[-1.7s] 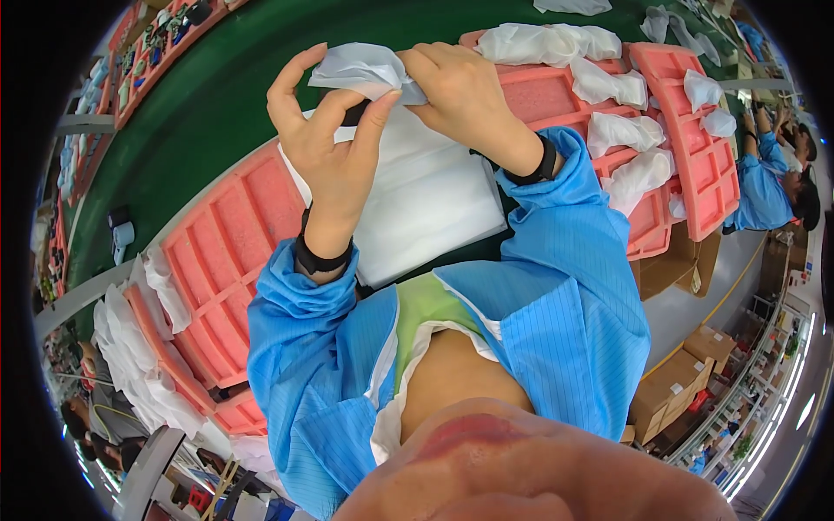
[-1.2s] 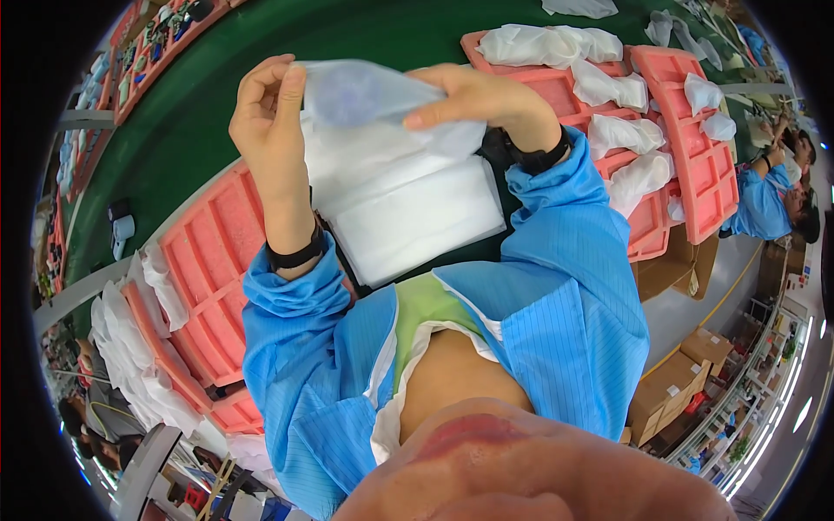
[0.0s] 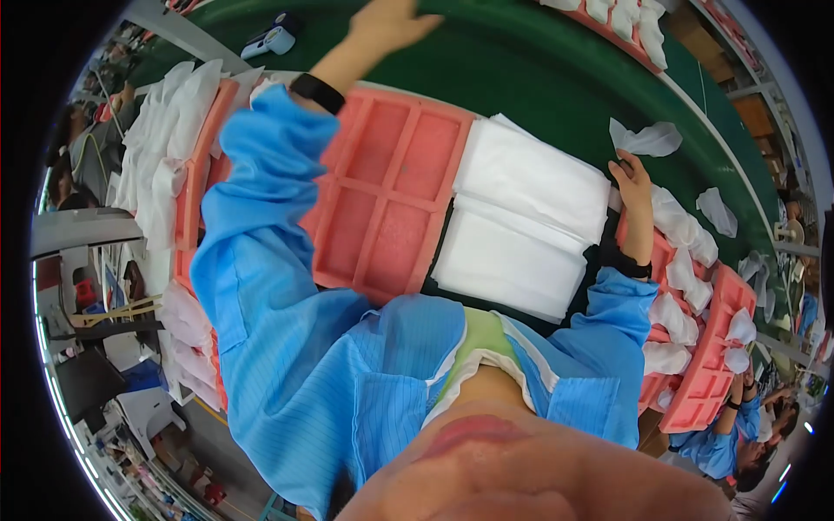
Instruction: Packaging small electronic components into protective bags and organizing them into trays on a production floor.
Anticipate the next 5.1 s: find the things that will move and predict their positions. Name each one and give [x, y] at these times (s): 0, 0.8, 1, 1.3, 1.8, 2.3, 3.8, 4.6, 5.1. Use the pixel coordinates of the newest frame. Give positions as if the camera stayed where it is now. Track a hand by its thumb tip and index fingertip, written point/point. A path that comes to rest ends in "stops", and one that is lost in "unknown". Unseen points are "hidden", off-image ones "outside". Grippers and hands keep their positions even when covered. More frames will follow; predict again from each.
light blue handheld fan: [272, 42] [339, 42] [441, 52] [612, 170] [687, 215] [672, 217] [600, 149] [614, 138] [761, 218]
translucent white protective bag: hidden hidden hidden hidden [573, 191] [586, 183] [609, 143] [612, 139] [756, 218]
left hand: [426, 15]/outside [345, 43]/[329, 32] [436, 51]/[430, 38] [593, 177]/[592, 132] [573, 205]/[578, 186] [591, 161]/[588, 162] [601, 186]/[604, 125] [593, 149]/[588, 136] [556, 63]/[557, 83]
right hand: [608, 163]/[615, 149] [607, 164]/[616, 150] [600, 164]/[614, 141] [581, 176]/[615, 140] [652, 200]/[679, 174] [644, 232]/[666, 182] [585, 196]/[618, 165] [582, 190]/[608, 162] [710, 205]/[707, 198]

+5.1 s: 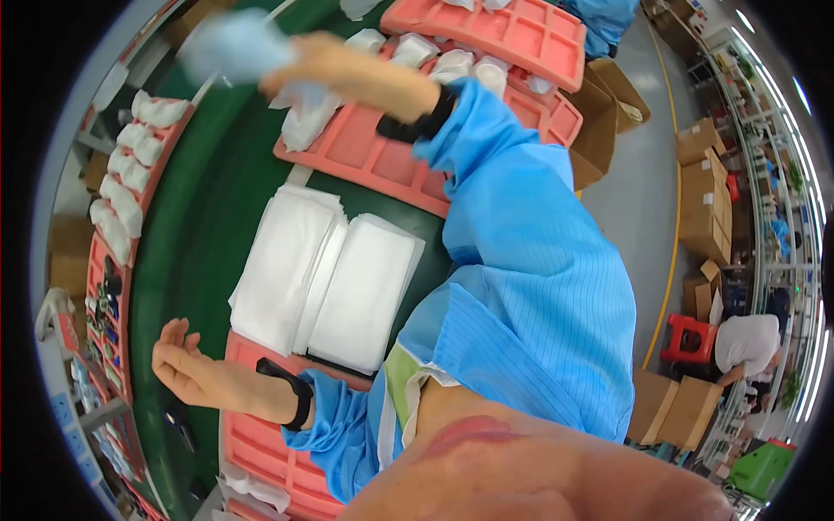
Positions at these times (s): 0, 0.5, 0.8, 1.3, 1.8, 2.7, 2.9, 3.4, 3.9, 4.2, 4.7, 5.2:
light blue handheld fan: [238, 48] outside [512, 1] [521, 6] stops
translucent white protective bag: [245, 49] outside [512, 1] [521, 6] stops
dark handheld fan: [179, 426] [179, 426] [179, 426] [179, 426] [179, 364] [235, 173] [254, 150] [250, 219] [243, 199] [251, 227] [244, 222] [241, 219]
translucent white protective bag: hidden hidden hidden hidden hidden [287, 235] [285, 229] [220, 249] [234, 207] [241, 229] [236, 202] [242, 204]
left hand: [157, 347]/[173, 328] [162, 339]/[176, 328] [174, 325]/[180, 317] [149, 315]/[134, 324] [176, 344]/[170, 353] [301, 228]/[287, 233] [272, 230]/[266, 238] [210, 264]/[209, 257] [265, 234]/[251, 226] [235, 243]/[204, 234] [209, 270]/[182, 274] [238, 248]/[225, 255]
right hand: [266, 90]/[267, 86] outside/[520, 2] outside [296, 18]/[285, 1] [241, 130]/[216, 118] [252, 177]/[220, 143] [269, 153]/[232, 119] [255, 249]/[207, 229] [233, 227]/[202, 202] [251, 255]/[208, 209] [263, 259]/[230, 237] [251, 248]/[228, 219]

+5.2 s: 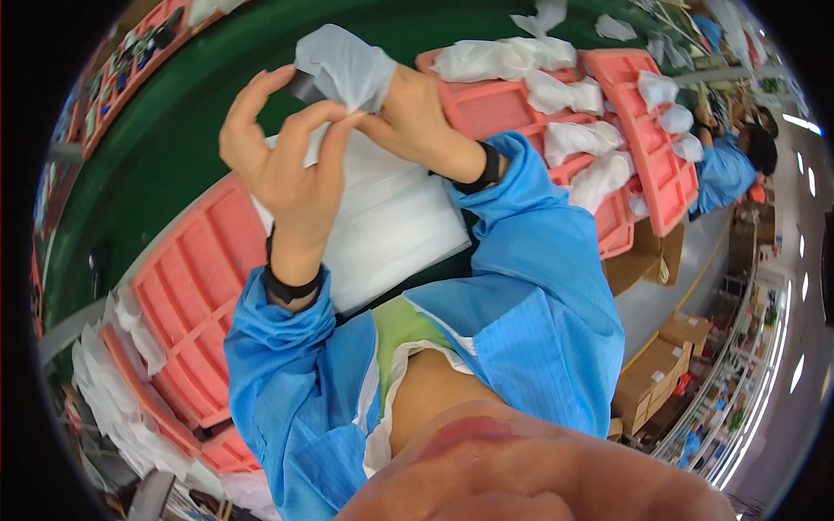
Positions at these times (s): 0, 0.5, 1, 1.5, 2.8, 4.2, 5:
dark handheld fan: [332, 78] [323, 122] outside stops
translucent white protective bag: [347, 68] [341, 129] outside stops
dark handheld fan: [98, 266] [98, 266] [98, 266] [106, 249] [386, 42] [382, 73] [389, 61]
translucent white protective bag: hidden hidden hidden hidden [365, 129] [305, 65] [351, 69]
left hand: [353, 111]/[338, 106] [250, 99]/[248, 102] [177, 85]/[148, 80] [121, 225]/[100, 234] [395, 139]/[381, 130] [347, 83]/[340, 83] [386, 116]/[373, 67]
right hand: [343, 118]/[351, 72] [359, 144]/[341, 123] [393, 56]/[395, 29] [391, 63]/[387, 38] [387, 64]/[406, 11] [370, 82]/[376, 35] [393, 77]/[405, 32]

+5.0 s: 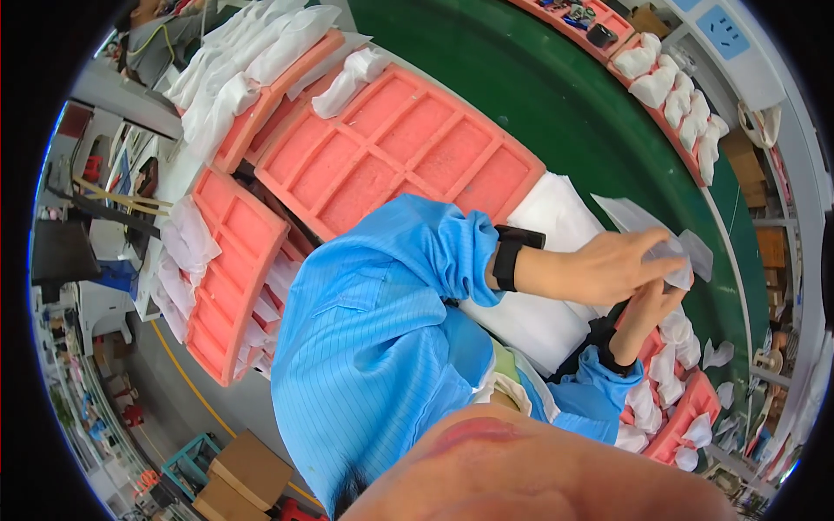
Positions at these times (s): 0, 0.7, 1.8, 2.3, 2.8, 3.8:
dark handheld fan: [667, 264] [652, 227] [692, 268] stops
translucent white protective bag: [649, 237] [651, 225] [691, 267] stops
left hand: [644, 285]/[677, 269] [650, 250]/[666, 217] [578, 251]/[580, 238] [577, 261]/[575, 243] stops
right hand: [651, 267]/[677, 256] [627, 254]/[652, 241] [625, 236]/[632, 227] [606, 242]/[602, 240] stops

